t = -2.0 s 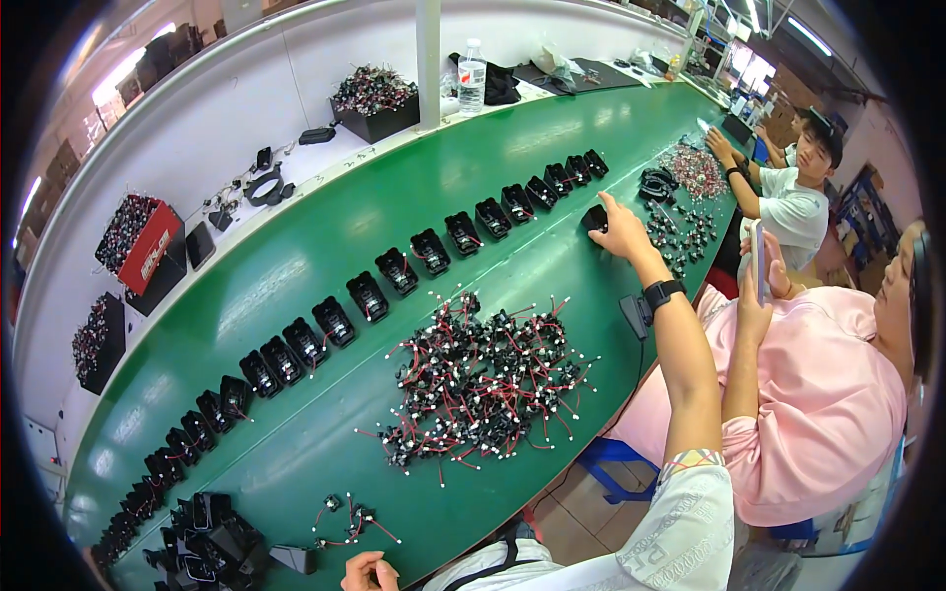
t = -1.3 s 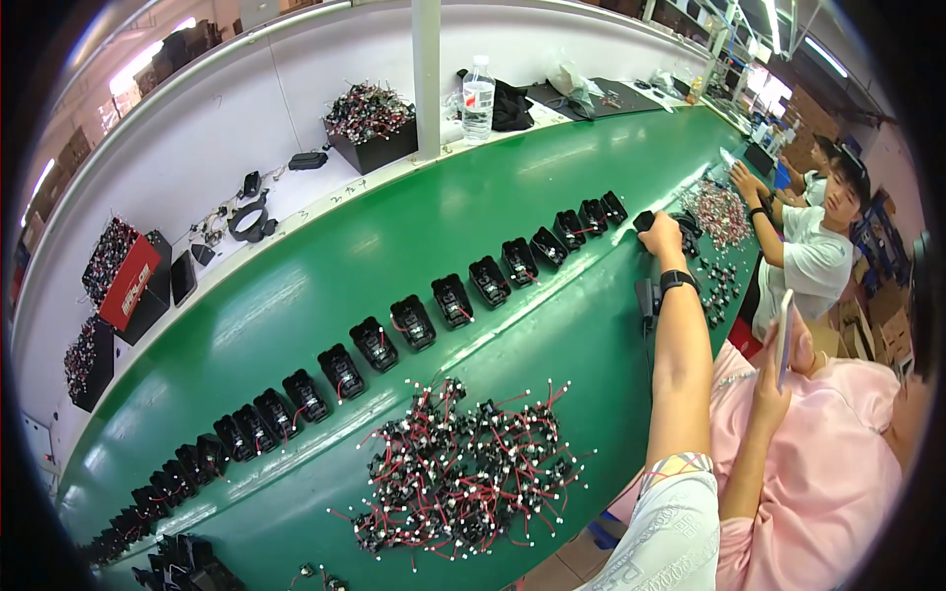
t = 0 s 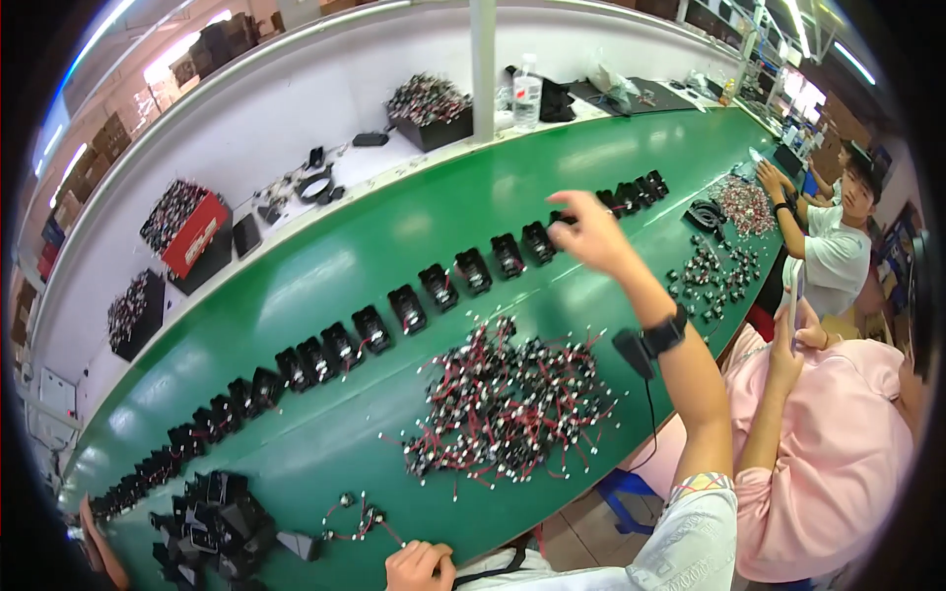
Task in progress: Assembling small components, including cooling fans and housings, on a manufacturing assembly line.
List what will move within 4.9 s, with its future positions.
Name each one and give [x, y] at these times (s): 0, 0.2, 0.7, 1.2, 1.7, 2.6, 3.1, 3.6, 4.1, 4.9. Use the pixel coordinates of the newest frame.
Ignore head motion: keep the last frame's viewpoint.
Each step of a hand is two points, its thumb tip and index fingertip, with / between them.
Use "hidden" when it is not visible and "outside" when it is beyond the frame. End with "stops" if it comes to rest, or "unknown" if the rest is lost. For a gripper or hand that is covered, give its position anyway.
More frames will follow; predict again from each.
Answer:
black plastic housing: [300, 545] [300, 545] [300, 545] [300, 545] [303, 540] [386, 557] [388, 560] [393, 563] [375, 560] [355, 577]
small circuit board with red wire: hidden hidden hidden [383, 517] [401, 502] [443, 513] [466, 517] [451, 525] [432, 558] [410, 588]
left hand: [443, 553]/[448, 545] [423, 561]/[429, 560] [343, 541]/[324, 528] [338, 543]/[311, 527] [344, 553]/[306, 536] [425, 572]/[397, 542] [431, 580]/[398, 545] [437, 586]/[394, 544] [425, 588]/[374, 541] [375, 590]/[375, 536]
right hand: [564, 231]/[563, 199] [481, 422]/[463, 398] [418, 498]/[392, 491] [409, 525]/[392, 510] [417, 512]/[402, 509] [436, 519]/[418, 496] [501, 496]/[491, 485] [462, 526]/[454, 522] [437, 557]/[432, 552] outside/[409, 584]

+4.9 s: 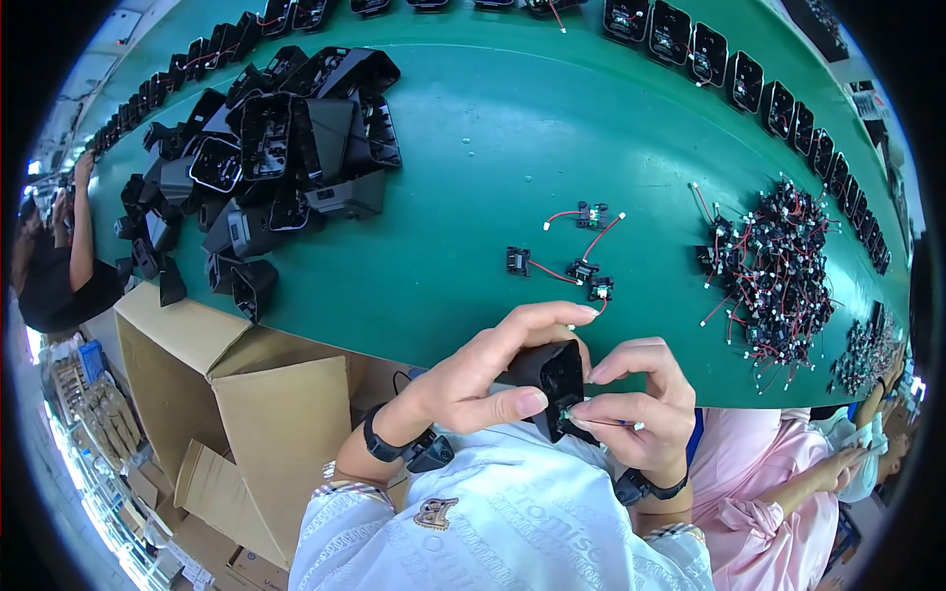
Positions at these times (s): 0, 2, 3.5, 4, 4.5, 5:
black plastic housing: [554, 384] [865, 254] [859, 286] stops
black plastic housing: [349, 195] [349, 195] [349, 195] [349, 195] [418, 221] [529, 307]
small circuit board with red wire: [600, 288] [600, 288] [600, 288] [623, 298] [629, 325] [572, 343]
left hand: [543, 410]/[581, 308] [546, 337]/[566, 314] [532, 285]/[558, 250] [412, 272]/[407, 251] [450, 258]/[421, 253] [507, 345]/[529, 269]
right hand: [567, 424]/[578, 411] [839, 258]/[866, 237] [688, 355]/[707, 315] [618, 299]/[624, 282] [631, 326]/[638, 316] [572, 342]/[580, 333]

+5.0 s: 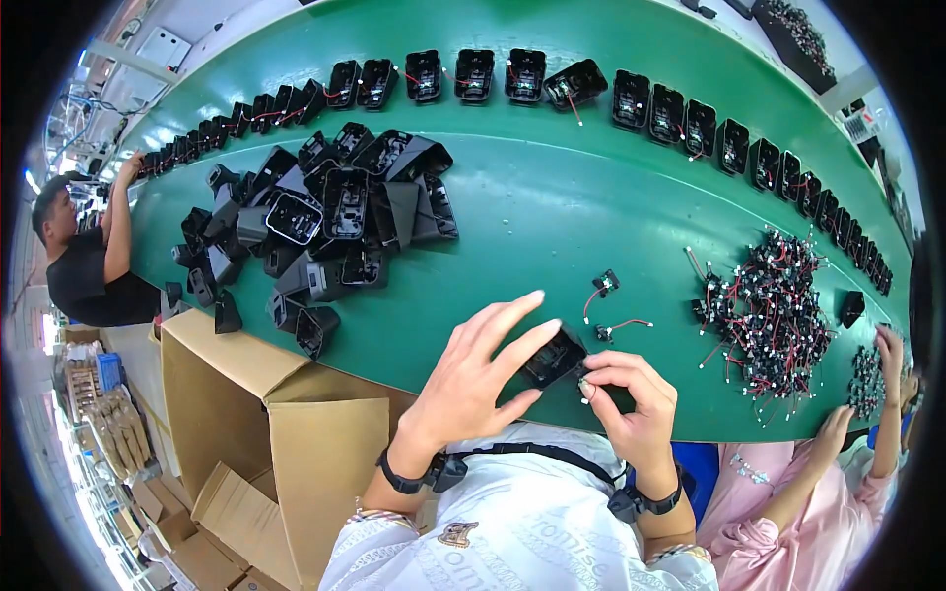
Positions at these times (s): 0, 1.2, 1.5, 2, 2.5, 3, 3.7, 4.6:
black plastic housing: [551, 356] [573, 383] [578, 389] [585, 397] [585, 389] [592, 397] [859, 337] [845, 330]
small circuit board with red wire: [587, 387] [575, 407] [578, 416] [583, 413] [578, 401] [586, 405] hidden hidden
left hand: [533, 391]/[551, 326] [585, 417]/[575, 340] [589, 422]/[583, 352] [596, 426]/[594, 352] [594, 419]/[584, 349] [601, 427]/[598, 364] [426, 308]/[422, 275] [427, 258]/[414, 217]
right hand: [588, 387]/[594, 379] [583, 415]/[588, 409] [584, 417]/[584, 412] [578, 419]/[580, 405] [582, 428]/[593, 400] [574, 439]/[604, 402] [842, 340]/[872, 316] [661, 396]/[671, 377]

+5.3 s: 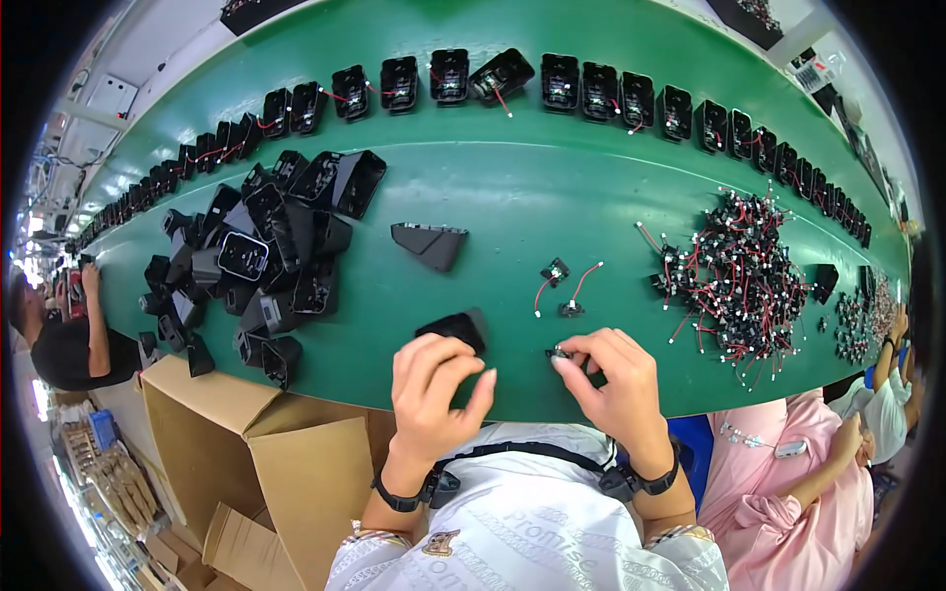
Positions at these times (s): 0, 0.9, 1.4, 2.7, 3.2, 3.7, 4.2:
black plastic housing: [452, 335] [488, 354] [508, 378] [526, 378] [529, 380] [530, 383] [825, 260]
small circuit board with red wire: [559, 355] [583, 350] [596, 357] [535, 403] [524, 393] hidden hidden
left hand: [485, 372]/[475, 362] [498, 382]/[494, 321] [506, 415]/[512, 335] [524, 403]/[535, 336] [527, 405]/[533, 334] [525, 401]/[524, 336] [447, 334]/[438, 296]
right hand: [567, 360]/[572, 348] [590, 363]/[587, 351] [592, 368]/[598, 341] [553, 403]/[554, 397] [540, 397]/[536, 390] [525, 421]/[526, 382] [795, 282]/[811, 266]

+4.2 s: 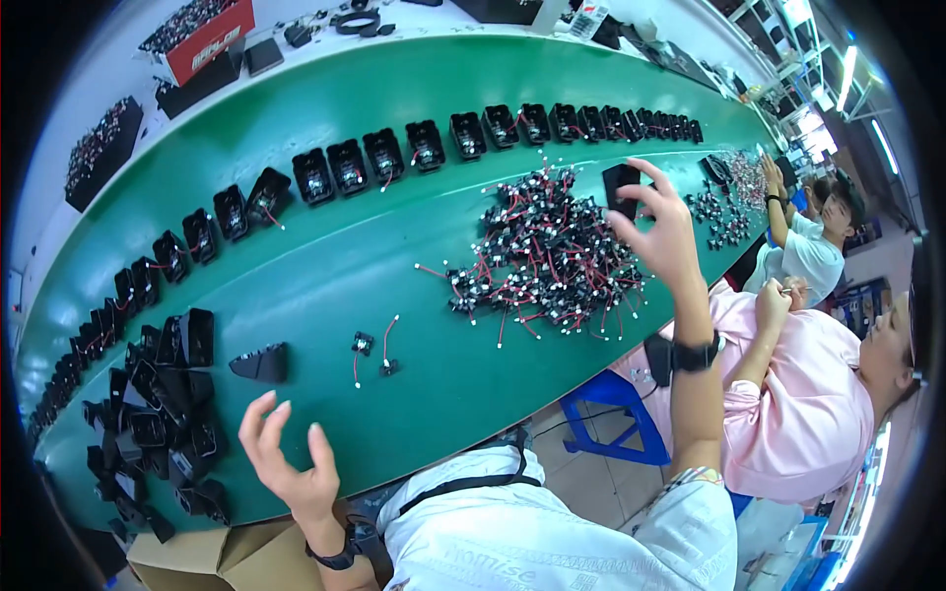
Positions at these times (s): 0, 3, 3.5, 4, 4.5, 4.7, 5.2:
black plastic housing: [622, 188] [634, 210] stops
black plastic housing: [262, 362] [275, 354] [277, 350] [281, 352] [292, 374] [341, 407] [378, 416]
small circuit board with red wire: [389, 368] [389, 368] [389, 368] [389, 368] [406, 361] [424, 361] [401, 396]
left hand: [310, 429]/[283, 403] [321, 391]/[263, 351] [311, 391]/[264, 352] [319, 387]/[265, 346] [315, 391]/[280, 352] [373, 428]/[311, 381] [404, 433]/[361, 384]

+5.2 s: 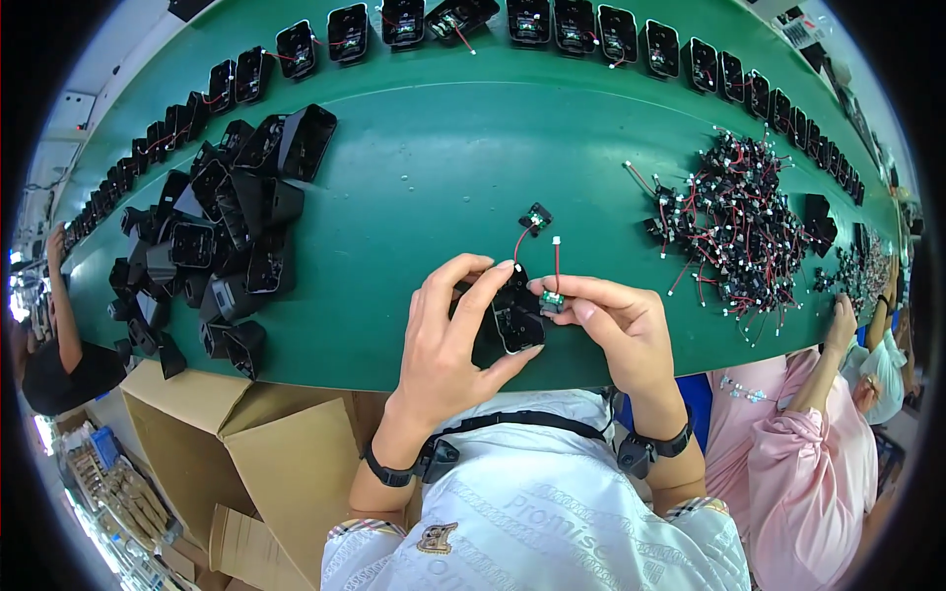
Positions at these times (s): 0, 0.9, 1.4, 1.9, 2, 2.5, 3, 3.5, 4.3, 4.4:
black plastic housing: [510, 313] [511, 319] [500, 364] [508, 352] [509, 349] [518, 357] [554, 364] [554, 353] stops
small circuit board with red wire: [551, 301] [543, 324] [535, 376] [525, 383] [525, 381] [546, 382] [588, 344] [575, 330] [563, 352] [565, 354]
left hand: [520, 343]/[509, 267] [518, 356]/[493, 262] [443, 365]/[521, 332] [438, 311]/[512, 326] [444, 314]/[514, 324] [473, 366]/[506, 314] [562, 425]/[523, 349] [569, 405]/[528, 347] [521, 390]/[498, 309] [519, 391]/[502, 309]
right hand: [571, 306]/[549, 282] [552, 342]/[556, 331] [536, 386]/[541, 367] [532, 385]/[534, 374] [536, 381]/[539, 372] [551, 384]/[564, 378] [586, 348]/[604, 345] [571, 334]/[589, 333] [579, 392]/[589, 331] [571, 395]/[581, 338]

